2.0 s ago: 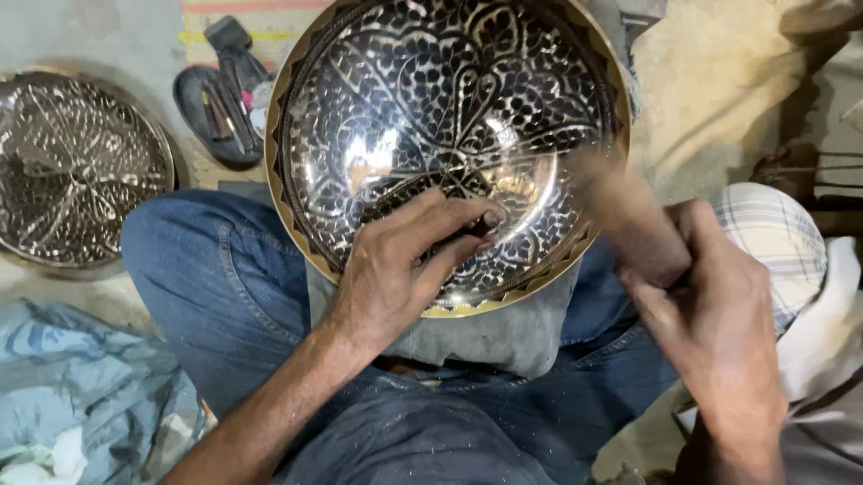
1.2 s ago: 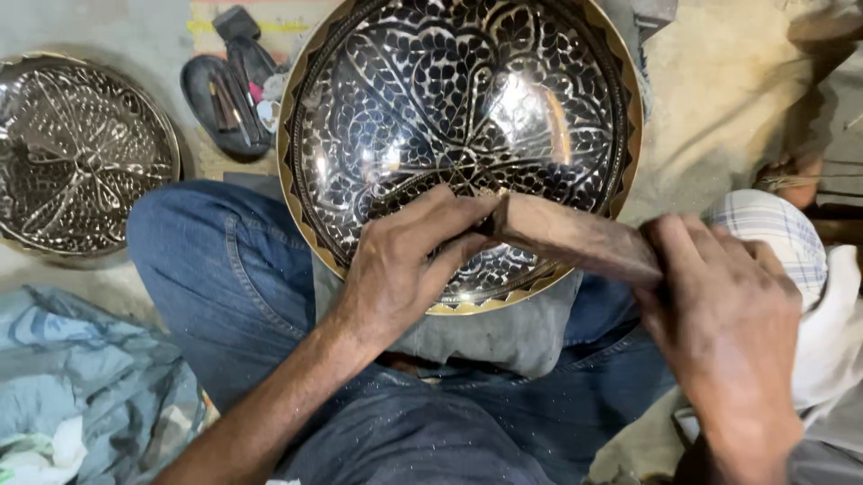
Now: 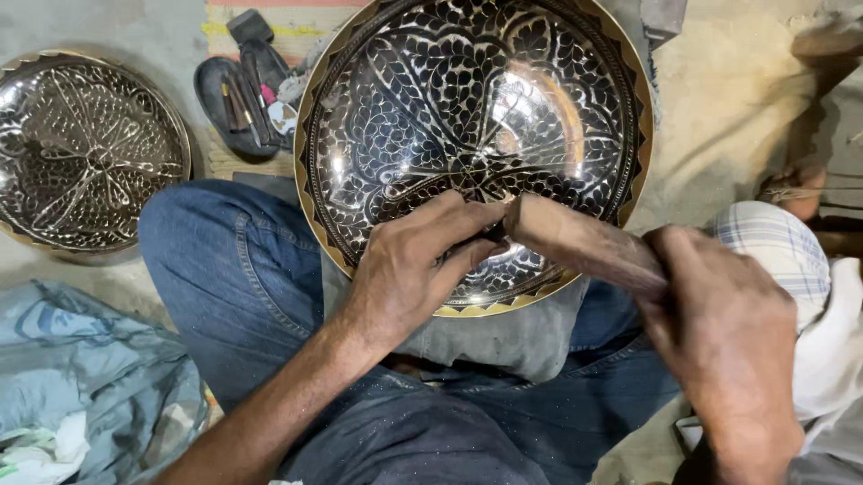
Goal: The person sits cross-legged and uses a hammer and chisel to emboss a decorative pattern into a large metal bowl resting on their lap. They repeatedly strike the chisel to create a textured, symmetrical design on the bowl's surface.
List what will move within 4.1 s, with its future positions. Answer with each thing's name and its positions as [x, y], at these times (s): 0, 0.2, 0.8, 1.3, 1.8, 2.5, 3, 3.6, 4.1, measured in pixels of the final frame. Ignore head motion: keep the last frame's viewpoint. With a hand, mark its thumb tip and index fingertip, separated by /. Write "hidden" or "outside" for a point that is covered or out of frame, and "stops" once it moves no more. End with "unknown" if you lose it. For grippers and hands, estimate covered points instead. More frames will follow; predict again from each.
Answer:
wooden block mallet: [596, 248] [591, 253] [636, 249] [670, 202] [662, 220] [763, 240] [650, 245] [696, 240] [603, 244]
small metal chisel: [494, 230] [491, 232] [503, 233] [473, 201] [535, 224] [532, 224] [530, 219] [532, 219] [519, 223]
left hand: [491, 251]/[503, 207] [487, 256]/[500, 214] [493, 254]/[509, 213] [476, 228]/[486, 195] [523, 250]/[541, 216] [523, 249]/[539, 216] [518, 243]/[537, 210] [521, 247]/[540, 214] [520, 244]/[541, 206]
right hand: [642, 295]/[668, 258] [636, 288]/[662, 255] [635, 297]/[671, 268] [599, 240]/[648, 199] [637, 263]/[691, 218] [661, 254]/[696, 241] [653, 271]/[680, 243] [651, 274]/[683, 244] [638, 275]/[664, 247]

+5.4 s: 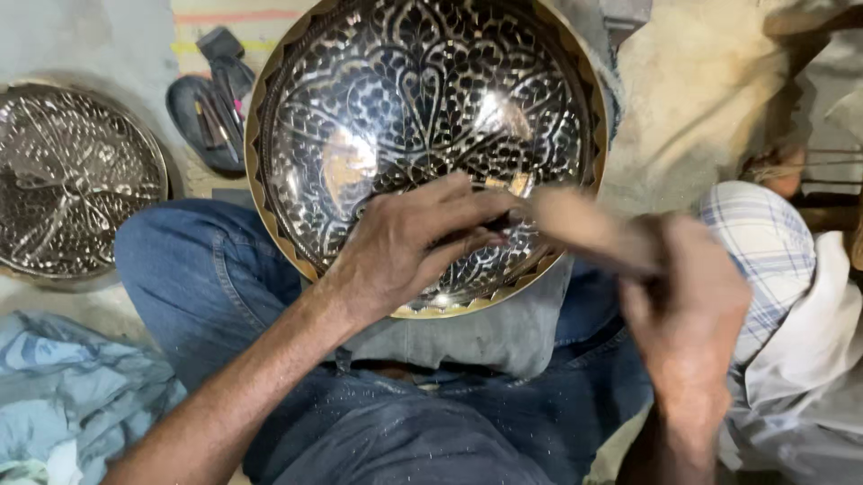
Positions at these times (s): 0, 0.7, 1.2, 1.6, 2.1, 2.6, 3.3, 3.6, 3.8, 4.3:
wooden block mallet: [607, 237] [747, 237] [674, 250] [749, 265] [651, 253] [581, 246] [581, 238] [621, 237] [585, 235] [593, 236]
small metal chisel: [504, 218] [505, 219] [506, 221] [505, 222] [507, 222] [498, 220] [482, 208] [492, 216] stops
left hand: [499, 248]/[524, 209] [491, 244]/[519, 209] [493, 248]/[525, 211] [493, 249]/[525, 209] [489, 248]/[521, 211] [487, 250]/[513, 210] [479, 235]/[494, 205] [481, 245]/[497, 211] stops
right hand: [616, 259]/[637, 246] [628, 229]/[641, 239] [632, 270]/[655, 244] [651, 230]/[671, 236] [632, 268]/[654, 248] [613, 289]/[632, 253] [608, 263]/[629, 231] [626, 255]/[654, 232] [613, 251]/[638, 241] [607, 255]/[632, 232]

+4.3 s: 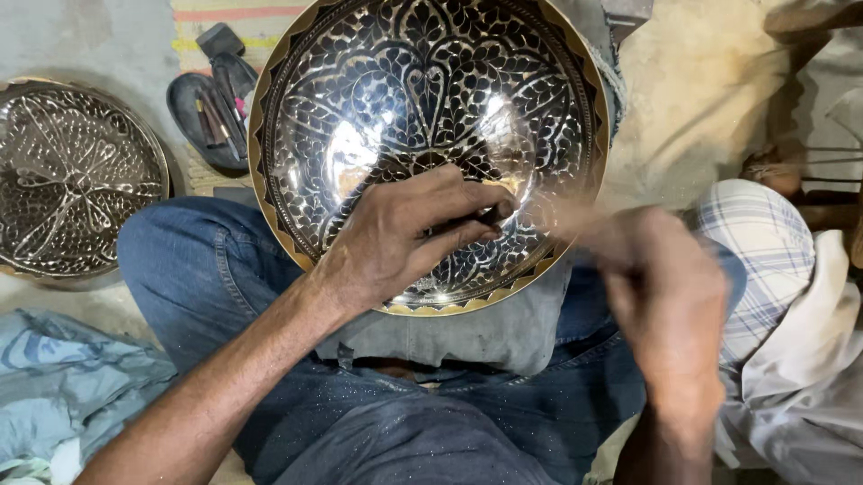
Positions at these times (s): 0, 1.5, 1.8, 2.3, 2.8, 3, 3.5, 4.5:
wooden block mallet: [596, 232] [571, 233] [657, 242] [617, 228] [676, 232] [726, 236] [575, 239] [610, 241]
left hand: [486, 239]/[503, 205] [486, 244]/[518, 200] [487, 244]/[520, 205] [493, 240]/[527, 205] [489, 243]/[523, 201] [487, 244]/[518, 200] [487, 242]/[516, 199] [481, 238]/[506, 195]
right hand: [610, 251]/[636, 228] [600, 261]/[615, 243] [622, 256]/[645, 231] [617, 240]/[637, 230] [628, 229]/[646, 226] [623, 236]/[636, 235] [601, 261]/[624, 250] [603, 278]/[629, 253]

